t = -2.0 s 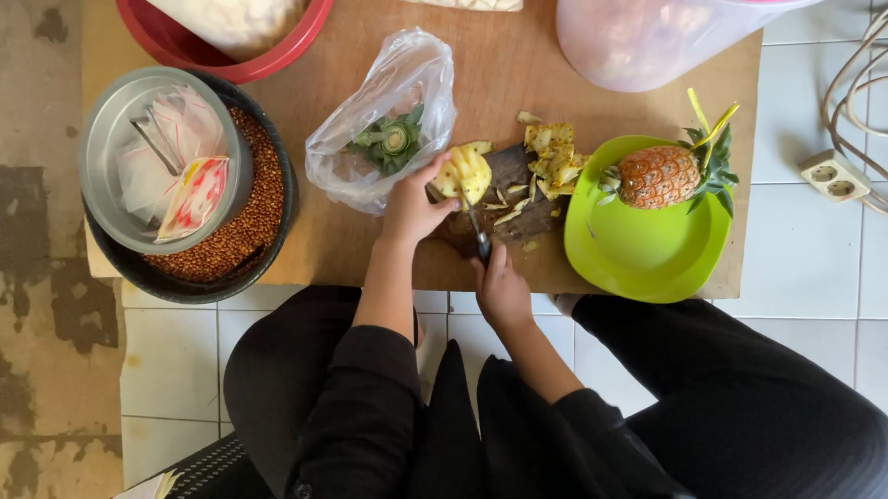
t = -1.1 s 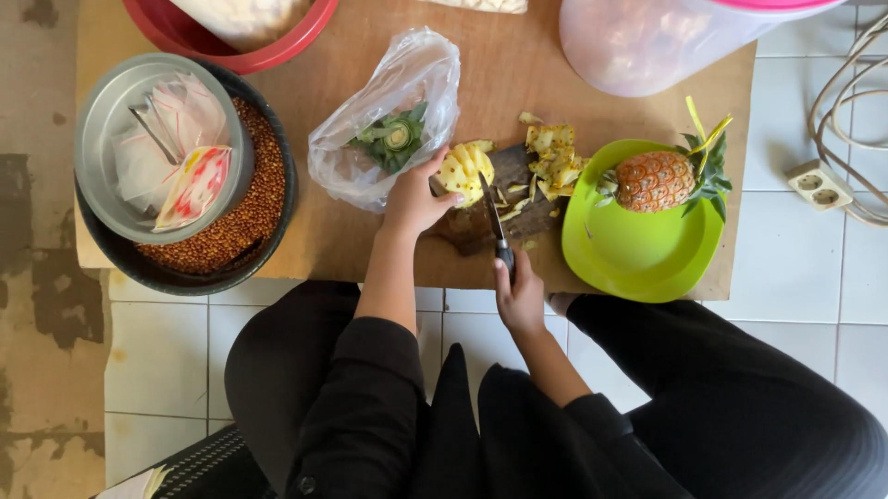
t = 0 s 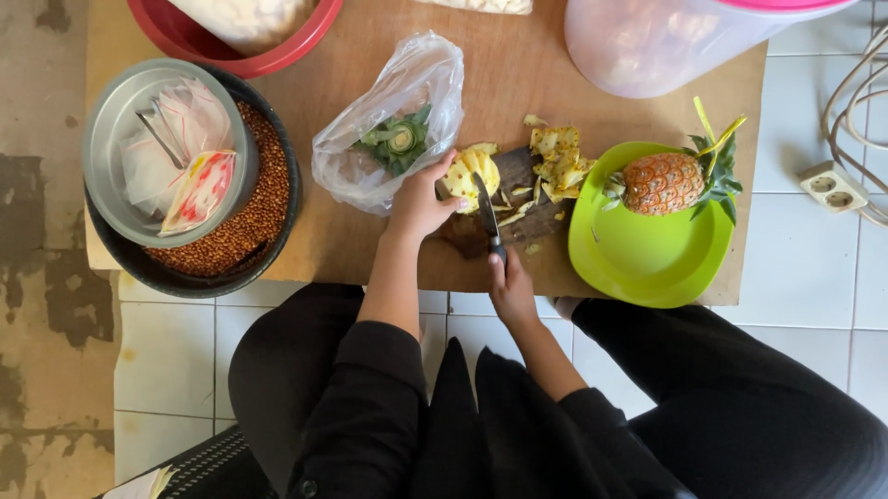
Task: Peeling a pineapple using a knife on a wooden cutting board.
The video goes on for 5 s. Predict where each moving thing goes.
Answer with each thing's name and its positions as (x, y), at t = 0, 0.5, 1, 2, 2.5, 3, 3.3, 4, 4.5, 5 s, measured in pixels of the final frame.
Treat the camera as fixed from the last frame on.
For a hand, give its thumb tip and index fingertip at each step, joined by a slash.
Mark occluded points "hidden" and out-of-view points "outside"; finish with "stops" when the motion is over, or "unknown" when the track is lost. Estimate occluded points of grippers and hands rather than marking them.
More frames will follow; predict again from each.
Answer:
black-handled knife: (491, 226) (492, 218) (485, 218) (502, 247) (490, 250) (515, 261) (521, 256) (511, 253) stops
right hand: (494, 255)/(496, 253) (492, 243)/(500, 239) (486, 245)/(490, 251) (498, 275)/(511, 273) (488, 284)/(506, 284) (516, 290)/(534, 296) (522, 282)/(543, 286) (510, 280)/(530, 272) (511, 280)/(529, 279) (511, 283)/(528, 289)

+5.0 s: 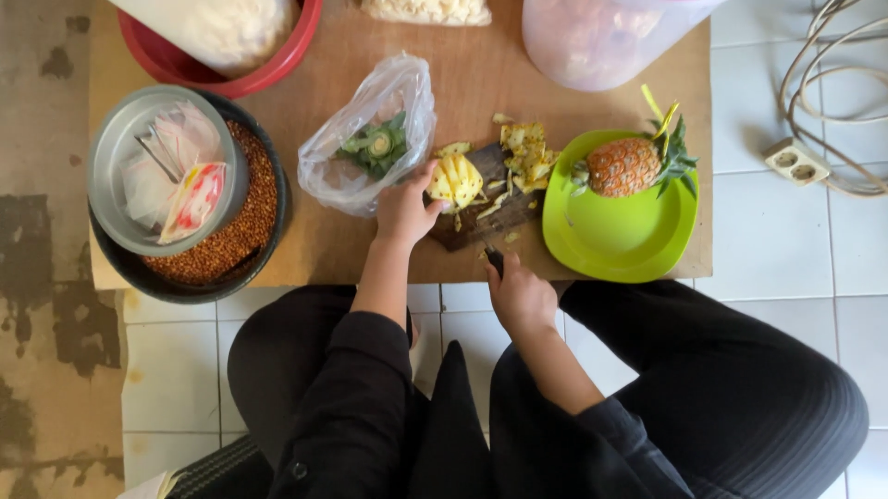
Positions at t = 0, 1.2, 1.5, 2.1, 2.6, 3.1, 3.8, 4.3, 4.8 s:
black-handled knife: (486, 245) (485, 258) (479, 250) (477, 249) (477, 249) (484, 252) (480, 236) (476, 230) (475, 229)
right hand: (488, 269)/(507, 275) (499, 274)/(486, 290) (484, 276)/(491, 293) (479, 281)/(496, 285) (477, 280)/(495, 284) (481, 285)/(502, 280) (480, 273)/(494, 270) (475, 266)/(493, 262) (473, 266)/(493, 259)

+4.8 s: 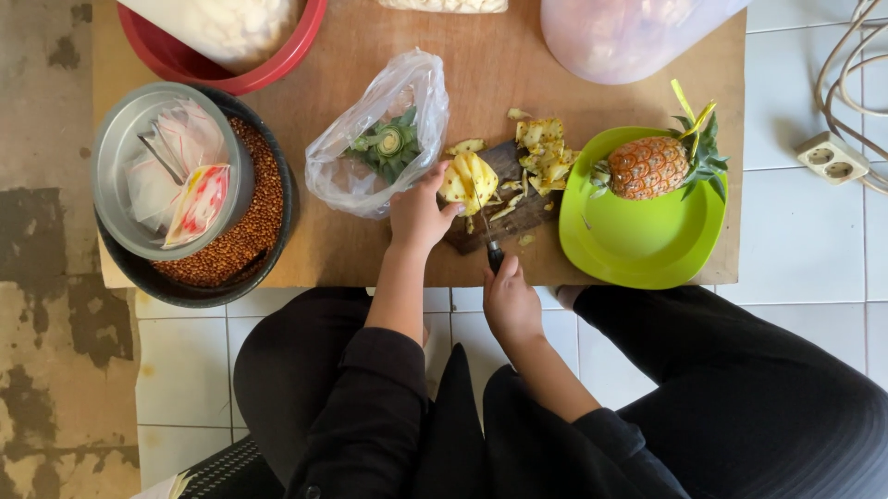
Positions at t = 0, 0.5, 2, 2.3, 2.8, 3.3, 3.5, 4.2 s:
black-handled knife: (488, 233) (485, 226) (489, 210) (487, 210) (487, 216) (487, 211) (487, 205) (502, 240)
right hand: (486, 272)/(507, 264) (479, 257)/(500, 253) (493, 242)/(492, 233) (491, 239)/(492, 230) (487, 243)/(490, 238) (486, 238)/(491, 234) (487, 232)/(498, 223) (505, 263)/(514, 259)

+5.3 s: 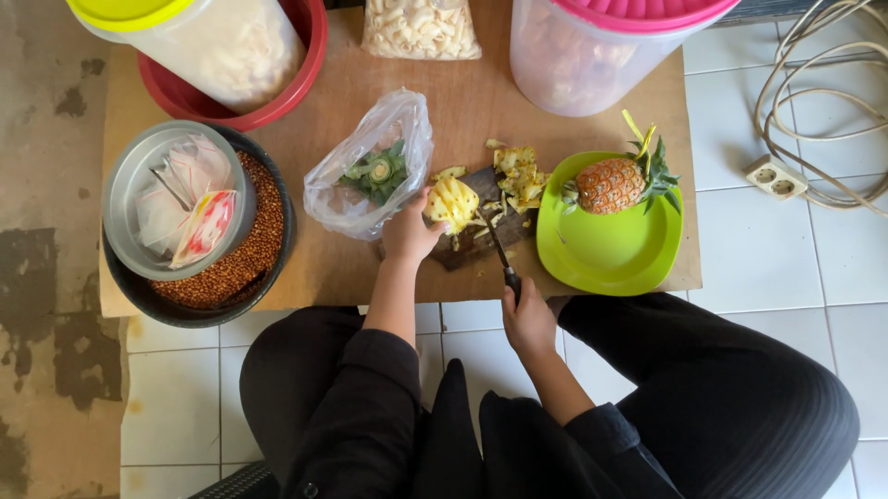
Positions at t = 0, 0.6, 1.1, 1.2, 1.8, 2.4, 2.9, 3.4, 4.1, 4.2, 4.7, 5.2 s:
black-handled knife: (502, 258) (482, 266) (484, 244) (483, 244) (488, 260) (493, 257) (498, 231) (485, 227) (490, 237) stops
right hand: (506, 290)/(515, 296) (482, 297)/(492, 303) (480, 275)/(493, 276) (480, 275)/(492, 274) (485, 290)/(505, 285) (495, 285)/(509, 289) (504, 247)/(501, 253) (484, 244)/(491, 246) (492, 257)/(503, 261) (492, 257)/(499, 265) (500, 257)/(511, 262) (497, 255)/(492, 273)

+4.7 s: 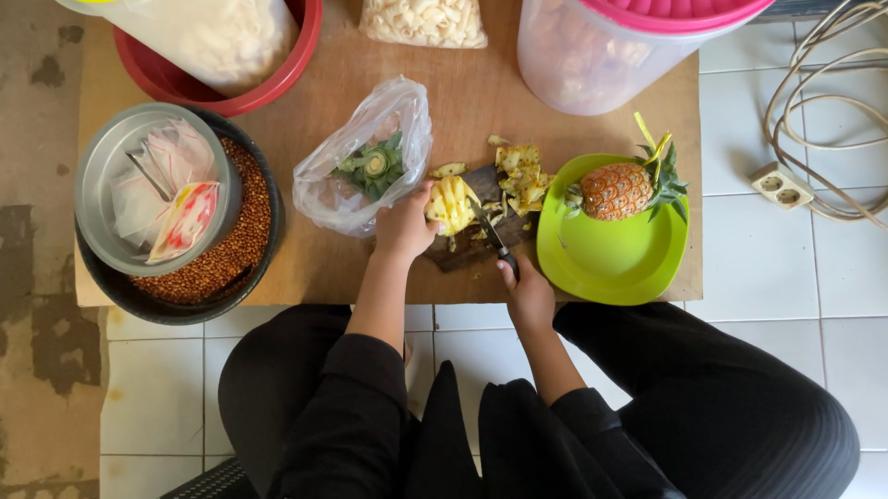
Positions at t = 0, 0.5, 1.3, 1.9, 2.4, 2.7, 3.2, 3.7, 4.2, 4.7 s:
peeled yellow pineapple: (452, 204) (450, 205) (452, 205) (450, 205) (451, 203) (450, 203) (456, 205) (453, 209) (432, 212) (424, 214)
black-handled knife: (497, 241) (490, 242) (493, 246) (477, 240) (492, 236) (487, 230) (508, 234) (495, 245) (479, 242) (485, 262)
left hand: (436, 225)/(426, 184) (437, 227)/(427, 186) (438, 227)/(427, 187) (438, 227)/(426, 186) (438, 225)/(424, 184) (435, 226)/(426, 184) (440, 230)/(429, 186) (451, 236)/(415, 187) (455, 236)/(415, 195) (440, 227)/(404, 205)
right hand: (500, 261)/(510, 266) (496, 258)/(490, 275) (489, 275)/(502, 277) (469, 258)/(493, 252) (496, 251)/(482, 263) (492, 240)/(476, 253) (516, 242)/(497, 251) (495, 270)/(498, 285) (484, 268)/(493, 269) (484, 280)/(489, 293)

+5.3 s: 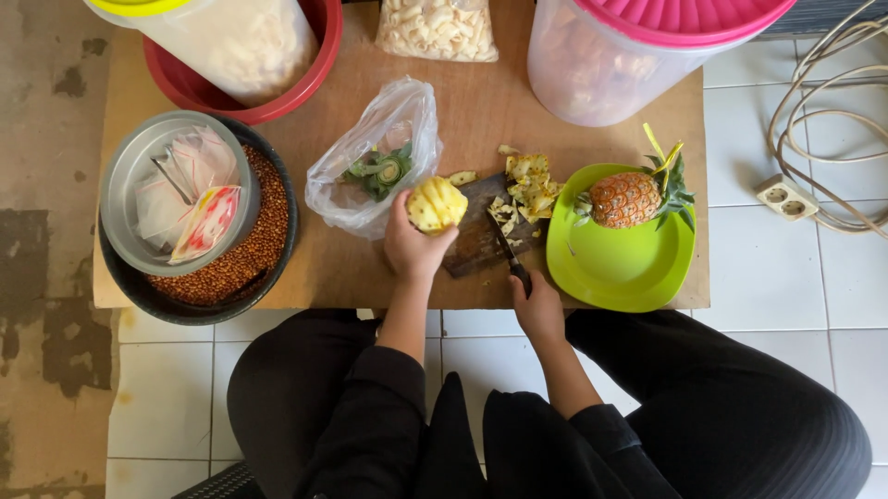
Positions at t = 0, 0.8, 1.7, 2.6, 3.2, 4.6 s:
peeled yellow pineapple: (436, 205) (458, 231) stops
black-handled knife: (508, 254) (489, 262) (483, 272) (473, 258) (483, 264) (484, 249)
left hand: (450, 229)/(411, 191) (468, 259)/(437, 228) (453, 242)/(431, 230) (467, 247)/(440, 222) stops
right hand: (511, 277)/(524, 279) (496, 295)/(512, 282) (485, 301)/(500, 276) (478, 281)/(489, 258) (484, 287)/(501, 268) (491, 277)/(507, 272)

